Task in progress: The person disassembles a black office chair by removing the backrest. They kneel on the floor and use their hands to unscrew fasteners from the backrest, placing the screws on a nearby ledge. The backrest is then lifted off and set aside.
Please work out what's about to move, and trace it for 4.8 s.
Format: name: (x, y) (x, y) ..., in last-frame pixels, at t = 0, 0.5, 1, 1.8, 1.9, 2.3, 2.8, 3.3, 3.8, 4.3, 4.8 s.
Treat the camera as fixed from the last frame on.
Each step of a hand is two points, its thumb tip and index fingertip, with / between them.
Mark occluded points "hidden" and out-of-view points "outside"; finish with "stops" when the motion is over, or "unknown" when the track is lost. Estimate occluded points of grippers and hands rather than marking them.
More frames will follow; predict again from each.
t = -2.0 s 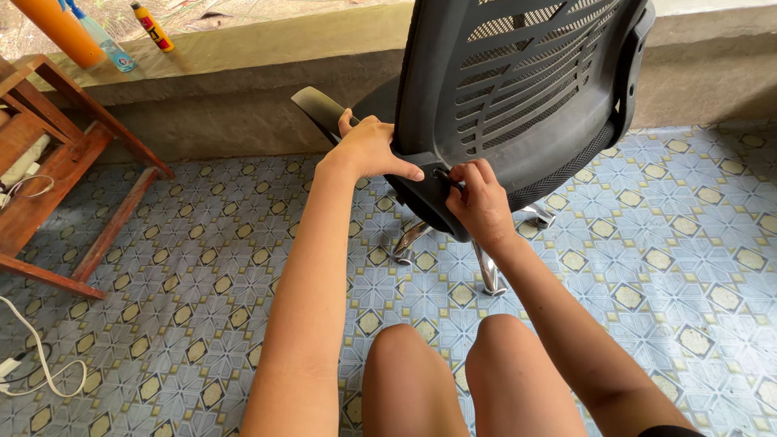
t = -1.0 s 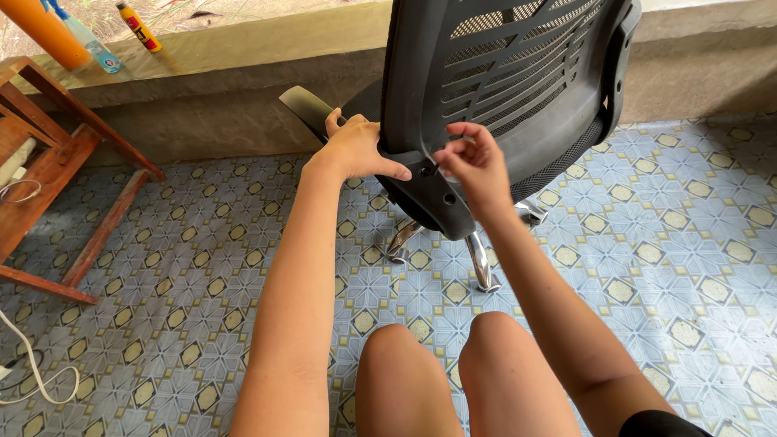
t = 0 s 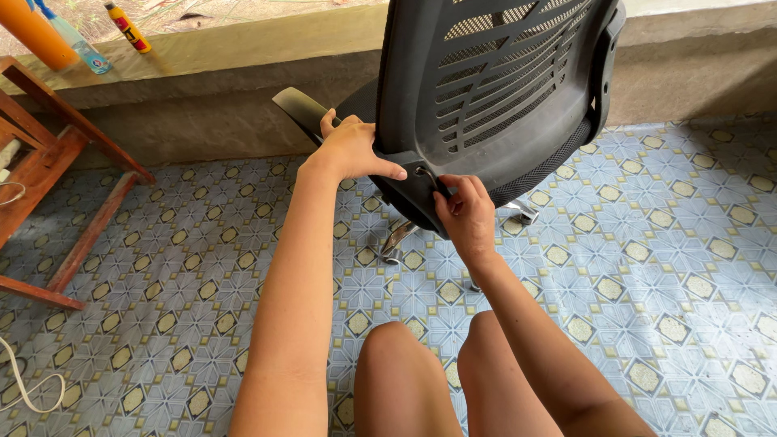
small hex key: (432, 181) (435, 172) (424, 173) (430, 179) (431, 179) (440, 168) (438, 155) (431, 160) (419, 173) (430, 179) (428, 176)
left hand: (401, 182)/(377, 149) (401, 183)/(383, 149) (402, 183)/(386, 142) (401, 182)/(380, 148) (403, 181)/(381, 146) (402, 182)/(388, 145) (401, 183)/(387, 144) (403, 180)/(387, 124) (417, 184)/(369, 124) (417, 181)/(371, 128) (415, 163)/(373, 122)
right hand: (436, 194)/(442, 180) (452, 169)/(446, 163) (423, 176)/(429, 156) (433, 197)/(438, 185) (436, 195)/(440, 186) (452, 166)/(446, 160) (438, 161)/(444, 137) (434, 161)/(440, 149) (423, 188)/(413, 181) (426, 195)/(440, 176) (418, 189)/(429, 185)

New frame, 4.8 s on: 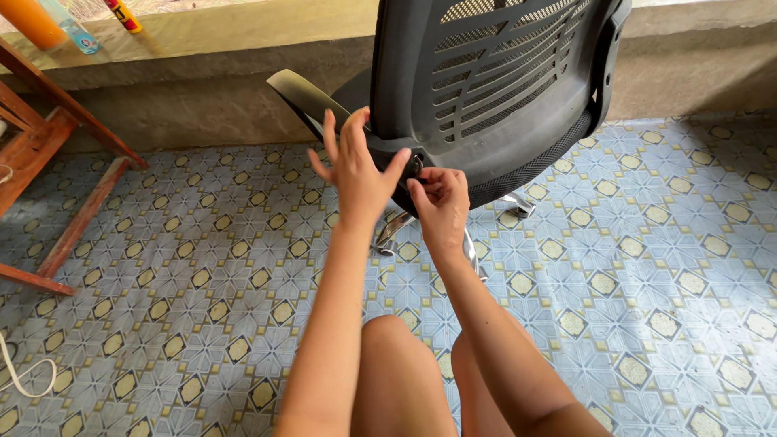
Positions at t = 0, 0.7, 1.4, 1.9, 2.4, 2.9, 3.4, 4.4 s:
left hand: (407, 153)/(364, 110) (402, 166)/(358, 96) (402, 165)/(362, 105) (402, 165)/(363, 107) (402, 165)/(365, 110) (401, 165)/(363, 110) (400, 166)/(363, 110) (402, 167)/(361, 104)
right hand: (410, 179)/(421, 175) (420, 177)/(427, 184) (416, 175)/(417, 181) (414, 176)/(417, 179) (426, 175)/(426, 164) (431, 161)/(439, 144) (432, 147)/(426, 138) (418, 193)/(419, 186)

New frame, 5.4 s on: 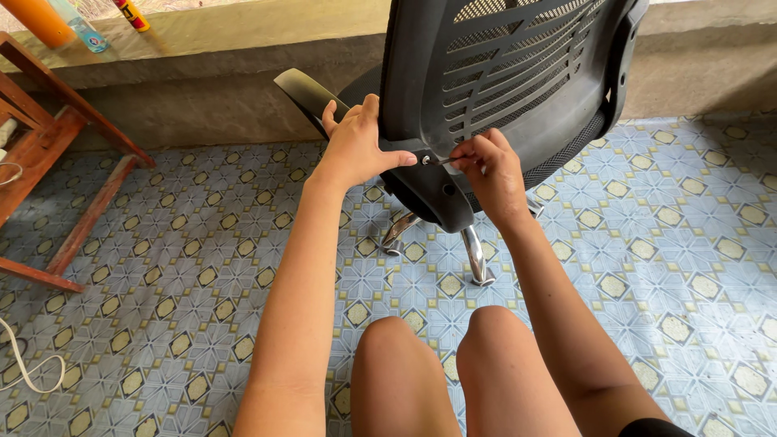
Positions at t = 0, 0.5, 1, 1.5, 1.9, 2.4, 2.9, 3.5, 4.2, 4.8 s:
black office chair: (486, 106) (444, 103) stops
small hex key: (449, 160) (441, 169) (445, 169) (484, 156) (552, 113) hidden hidden hidden hidden hidden
silver screw: (426, 159) (428, 162) (432, 163) (482, 150) hidden hidden hidden hidden outside outside
left hand: (415, 165)/(373, 100) (418, 163)/(375, 100) (434, 167)/(431, 161) (480, 145)/(479, 139) (514, 113)/(514, 116) (666, 65)/(657, 76) outside/(769, 3) outside (664, 5)/(651, 10) (657, 17)/(645, 25)
right hand: (459, 162)/(459, 157) (448, 176)/(454, 174) (450, 175)/(455, 172) (481, 166)/(485, 159) (566, 121)/(568, 111) (762, 33)/(753, 23) outside outside outside outside

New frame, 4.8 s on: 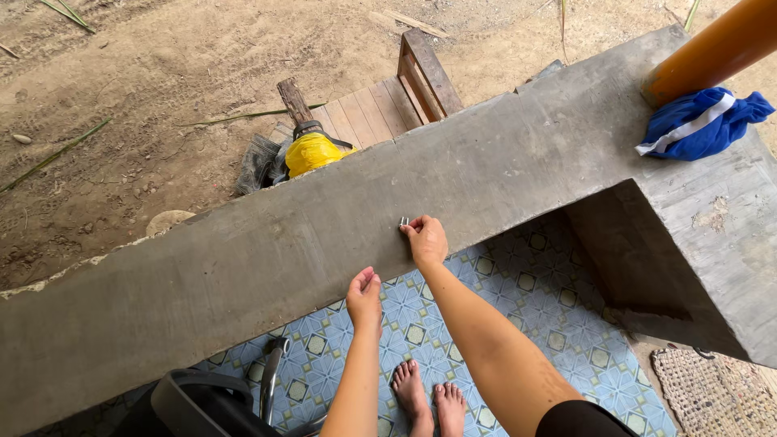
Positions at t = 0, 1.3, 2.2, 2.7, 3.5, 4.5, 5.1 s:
black office chair: (212, 407) (212, 407) (212, 407) outside outside outside outside
left hand: (375, 278)/(371, 270) (367, 309)/(363, 296) outside outside outside outside outside
right hand: (403, 229)/(412, 230) (413, 284)/(413, 282) outside outside/(346, 407) outside outside outside

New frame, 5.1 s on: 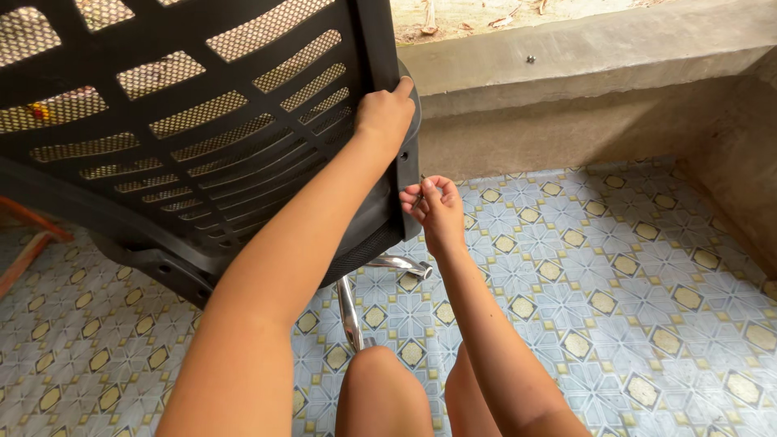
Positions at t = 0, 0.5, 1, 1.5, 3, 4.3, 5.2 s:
small hex key: (422, 185) (421, 174) (409, 169) (406, 169) (411, 167) hidden hidden
left hand: (392, 117)/(394, 114) (383, 163)/(401, 124) (385, 165)/(402, 127) (386, 165)/(405, 126) (389, 164)/(410, 125) (395, 136)/(407, 124) (399, 133)/(408, 122)
right hand: (428, 181)/(427, 182) (427, 172)/(422, 169) (413, 177)/(413, 171) (410, 176)/(411, 169) (418, 168)/(426, 168) (392, 171)/(388, 163) (386, 185)/(380, 180)

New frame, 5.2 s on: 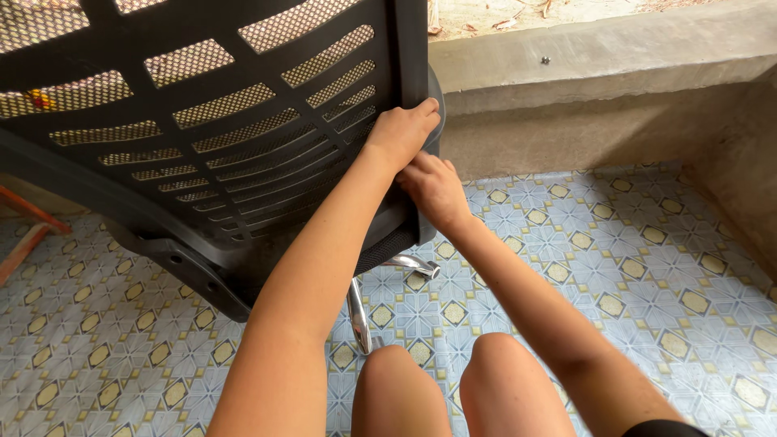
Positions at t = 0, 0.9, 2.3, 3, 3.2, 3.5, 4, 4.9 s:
left hand: (417, 131)/(426, 121) (406, 201)/(407, 160) (137, 203)/(70, 206) (135, 203)/(69, 207) (135, 205)/(68, 207) (136, 202)/(70, 206) (135, 204)/(67, 211) (133, 196)/(70, 206)
right hand: (404, 183)/(399, 177) (452, 163)/(450, 165) (447, 168)/(445, 168) (441, 168)/(439, 168) (443, 158)/(443, 159) (436, 146)/(438, 150) (399, 189)/(395, 191) (449, 166)/(447, 166)

